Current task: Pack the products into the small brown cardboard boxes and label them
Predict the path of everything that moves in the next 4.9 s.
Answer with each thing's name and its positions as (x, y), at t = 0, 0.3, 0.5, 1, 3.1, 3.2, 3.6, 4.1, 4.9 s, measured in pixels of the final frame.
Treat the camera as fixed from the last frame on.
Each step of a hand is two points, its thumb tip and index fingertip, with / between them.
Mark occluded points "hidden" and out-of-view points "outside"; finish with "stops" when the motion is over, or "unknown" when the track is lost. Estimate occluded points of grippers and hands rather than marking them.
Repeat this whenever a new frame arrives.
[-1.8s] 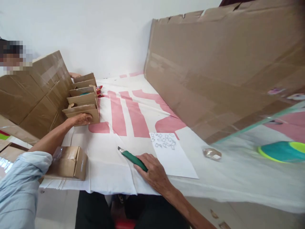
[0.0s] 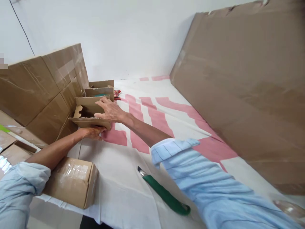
small brown cardboard box: (92, 114) (94, 114) (94, 115) (94, 117) (97, 102) stops
small brown cardboard box: (71, 181) (71, 181) (71, 181) (71, 181) (71, 181) (71, 181) (96, 199) (102, 200) (92, 197)
green utility knife: (164, 193) (164, 193) (164, 193) (164, 193) (160, 192) (158, 188) (155, 182) (162, 193) (154, 206)
left hand: (102, 140)/(106, 133) (100, 140)/(104, 135) (99, 138)/(102, 134) (101, 137)/(104, 134) (73, 165)/(82, 130) (61, 187)/(75, 145) (86, 208)/(93, 162) (79, 228)/(72, 160) (75, 227)/(66, 170)
right hand: (95, 112)/(96, 103) (104, 97)/(105, 98) (102, 100)/(102, 100) (101, 110)/(101, 107) (166, 204)/(165, 190) (165, 204)/(164, 192) (164, 197)/(163, 191) (166, 206)/(164, 197) (189, 226)/(175, 210)

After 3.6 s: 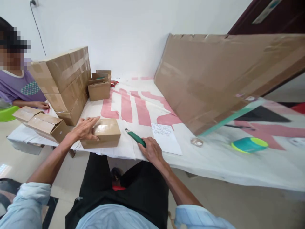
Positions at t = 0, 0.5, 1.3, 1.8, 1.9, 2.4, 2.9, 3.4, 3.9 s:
green utility knife: (136, 137) (138, 138) (133, 146) stops
left hand: (95, 140)/(100, 117) (94, 141)/(86, 119) (92, 141)/(82, 123) (91, 142)/(82, 125) (91, 142)/(83, 125) (93, 146)/(84, 125) (91, 145)/(83, 126) (92, 145)/(82, 125) (95, 149)/(85, 128)
right hand: (140, 144)/(140, 142) (140, 144)/(140, 141) (150, 147)/(145, 145) (138, 148)/(137, 145) (138, 147)/(137, 146) (140, 148)/(140, 151) (141, 148)/(136, 146) (141, 149)/(138, 150) (141, 152)/(139, 153)

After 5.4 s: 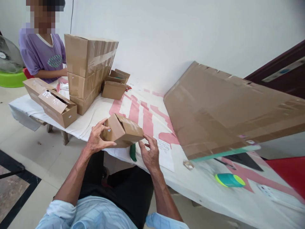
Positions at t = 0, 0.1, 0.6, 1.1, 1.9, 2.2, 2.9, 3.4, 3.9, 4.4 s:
small brown cardboard box: (122, 130) (123, 130) (122, 131) (117, 132) (114, 133) (112, 133) (113, 135) (112, 134) (112, 131) (113, 131)
green utility knife: (133, 152) (133, 152) (133, 152) (133, 152) (134, 146) (149, 139) (119, 125) (131, 123) (145, 135) (144, 139)
left hand: (117, 147)/(110, 130) (117, 146)/(110, 131) (116, 145)/(111, 125) (104, 142)/(100, 123) (99, 138)/(96, 124) (97, 140)/(95, 122) (99, 144)/(99, 124) (97, 140)/(96, 123) (95, 141)/(94, 115) (97, 139)/(93, 113)
right hand: (140, 141)/(141, 135) (141, 141)/(141, 135) (140, 141)/(140, 135) (136, 143)/(135, 139) (133, 149)/(134, 145) (145, 140)/(143, 140) (117, 125)/(114, 127) (129, 123)/(131, 125) (145, 136)/(143, 136) (128, 132)/(126, 130)

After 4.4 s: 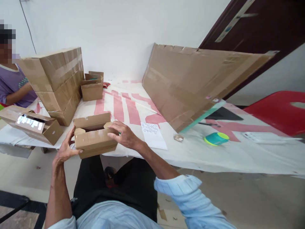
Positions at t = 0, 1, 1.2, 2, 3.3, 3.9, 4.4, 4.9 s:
small brown cardboard box: (95, 137) (95, 139) (95, 138) (100, 137) (100, 137) (100, 137) (99, 131) (90, 114)
green utility knife: (129, 131) (127, 139) stops
purple soft packet: hidden (90, 141) (88, 141) (90, 117) (86, 75) (85, 103) (92, 93) (92, 93)
left hand: (84, 149)/(75, 125) (85, 150)/(77, 127) (85, 150)/(77, 127) (81, 133)/(76, 111) (87, 84)/(87, 78) (86, 112)/(80, 105) (87, 97)/(81, 91) (91, 133)/(90, 134)
right hand: (109, 133)/(107, 131) (108, 138)/(106, 136) (106, 138)/(107, 139) (105, 106)/(109, 108) (104, 80)/(99, 78) (112, 123)/(110, 120) (111, 120)/(109, 120) (104, 104)/(102, 105)

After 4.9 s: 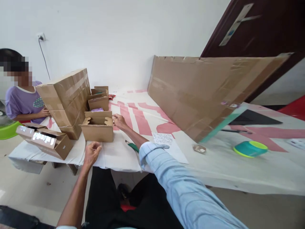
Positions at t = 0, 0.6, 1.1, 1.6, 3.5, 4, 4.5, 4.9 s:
small brown cardboard box: (98, 127) (97, 118) (97, 114) (98, 110) stops
small brown cardboard box: (51, 142) (51, 142) (51, 142) (51, 142) (108, 146) (114, 150) (112, 149) (115, 150)
green utility knife: (133, 146) (137, 148) (140, 145) (138, 149) (143, 152) stops
left hand: (101, 147)/(100, 148) (104, 127)/(102, 131) unknown
right hand: (111, 117)/(110, 117) (140, 152)/(139, 149) (141, 153)/(139, 149) (142, 156)/(140, 151) (123, 160)/(124, 137) (129, 150)/(125, 137) (115, 139)/(114, 138) (103, 144)/(103, 148)

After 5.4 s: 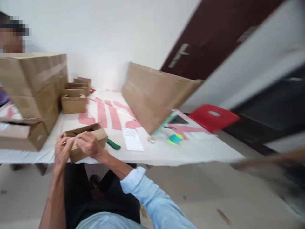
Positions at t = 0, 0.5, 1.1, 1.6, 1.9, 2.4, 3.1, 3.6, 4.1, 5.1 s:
small brown cardboard box: (86, 142) (82, 139) (82, 139) (87, 142) (89, 142) (85, 139) (96, 141) (94, 140) (92, 142) (90, 142)
green utility knife: (113, 144) (113, 144) (113, 144) (113, 144) (113, 144) (113, 144) (113, 144) (114, 150) (116, 128) (115, 148)
left hand: (74, 139)/(74, 141) (74, 136)/(72, 135) (75, 135)/(72, 135) (76, 140)/(73, 137) (78, 157)/(68, 133) (79, 152)/(65, 130) (84, 160)/(71, 136) (84, 159)/(74, 138) (78, 161)/(71, 139) (80, 155)/(70, 132)
right hand: (75, 143)/(75, 147) (147, 130)/(146, 133) (153, 136)/(154, 137) (152, 139)/(151, 139) (152, 141)/(150, 142) (154, 137)/(153, 135) (123, 148)/(125, 145) (116, 151)/(116, 150) (121, 133)/(121, 132) (110, 134)/(108, 136)

